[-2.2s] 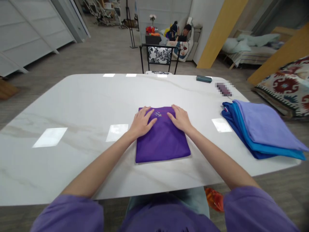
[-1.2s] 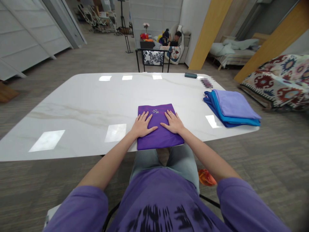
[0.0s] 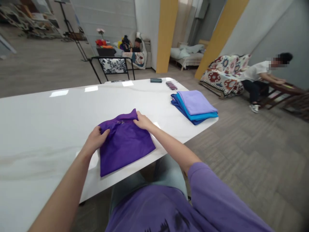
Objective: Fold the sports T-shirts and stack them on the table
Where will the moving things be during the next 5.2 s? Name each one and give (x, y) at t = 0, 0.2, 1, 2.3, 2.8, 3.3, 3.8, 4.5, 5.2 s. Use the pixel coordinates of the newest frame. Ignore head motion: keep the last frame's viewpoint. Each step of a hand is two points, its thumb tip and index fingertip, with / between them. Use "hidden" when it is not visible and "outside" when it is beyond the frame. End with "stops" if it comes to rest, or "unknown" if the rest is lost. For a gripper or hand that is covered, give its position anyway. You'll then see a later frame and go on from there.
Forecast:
dark purple sports T-shirt with pink striped sleeve: (125, 142) (139, 134) (196, 101) (196, 97) stops
right hand: (134, 120)/(135, 115) (154, 115)/(155, 108) (198, 93)/(201, 91) (169, 87)/(172, 83) (170, 87)/(172, 83) (170, 86)/(173, 82) (170, 87)/(171, 83) (170, 82)/(174, 79) (195, 107)/(200, 101)

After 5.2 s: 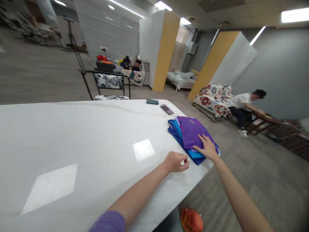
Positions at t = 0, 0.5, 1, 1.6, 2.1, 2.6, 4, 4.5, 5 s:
dark purple sports T-shirt with pink striped sleeve: (195, 133) (195, 137) (195, 144) outside outside outside hidden hidden hidden
left hand: (189, 166)/(186, 167) outside outside outside outside outside unknown

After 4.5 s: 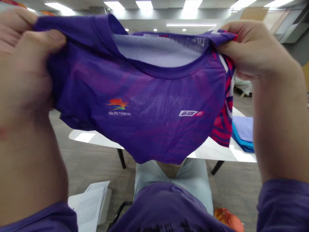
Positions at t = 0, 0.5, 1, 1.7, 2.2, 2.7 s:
dark purple sports T-shirt with pink striped sleeve: (152, 116) (129, 131) (133, 118) (131, 120) stops
right hand: (217, 32)/(211, 50) (147, 75)/(151, 76) (150, 114)/(152, 108) (159, 110)/(161, 109) (161, 108)/(161, 109) (168, 100)/(169, 101)

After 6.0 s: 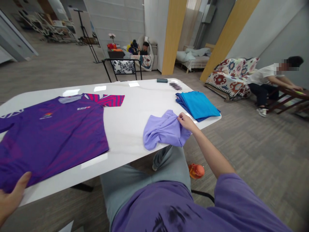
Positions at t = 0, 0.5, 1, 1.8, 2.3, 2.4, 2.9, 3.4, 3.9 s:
lavender sports T-shirt with colorful print: (165, 131) (156, 142) (162, 140) (153, 150) (140, 114) (140, 110) (161, 18) outside hidden
right hand: (178, 116)/(179, 117) (147, 143)/(142, 137) (187, 123)/(188, 123) (165, 127)/(169, 133) (152, 104)/(153, 100) (153, 106)/(156, 106) outside/(214, 12) outside unknown

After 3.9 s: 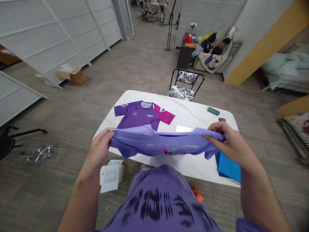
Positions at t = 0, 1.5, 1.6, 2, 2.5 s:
lavender sports T-shirt with colorful print: (165, 143) (90, 127) (105, 119) (131, 114) (141, 113)
right hand: (205, 138)/(208, 132) (151, 99)/(155, 97) (148, 88)/(154, 88) (153, 91)/(156, 91) (149, 133)/(153, 134)

